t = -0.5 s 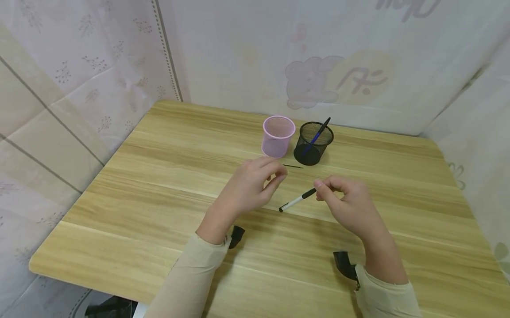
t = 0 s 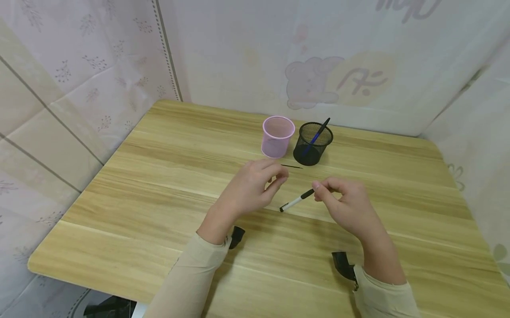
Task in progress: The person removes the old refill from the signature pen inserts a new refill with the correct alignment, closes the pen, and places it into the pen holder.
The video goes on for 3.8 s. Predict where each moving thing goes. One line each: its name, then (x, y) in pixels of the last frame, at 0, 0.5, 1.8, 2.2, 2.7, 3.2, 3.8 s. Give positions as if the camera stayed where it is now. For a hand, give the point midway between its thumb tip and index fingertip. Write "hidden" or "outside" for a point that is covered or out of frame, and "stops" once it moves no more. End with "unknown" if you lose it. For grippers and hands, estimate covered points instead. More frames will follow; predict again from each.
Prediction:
black and white signature pen: (298, 200) (297, 200) (308, 178) (307, 169) (315, 157) (338, 124) (328, 143)
left hand: (295, 179) (297, 181) (292, 175) (290, 170) (286, 163) stops
right hand: (323, 192) (322, 191) (341, 182) (350, 176) (361, 157) (377, 129) (357, 143)

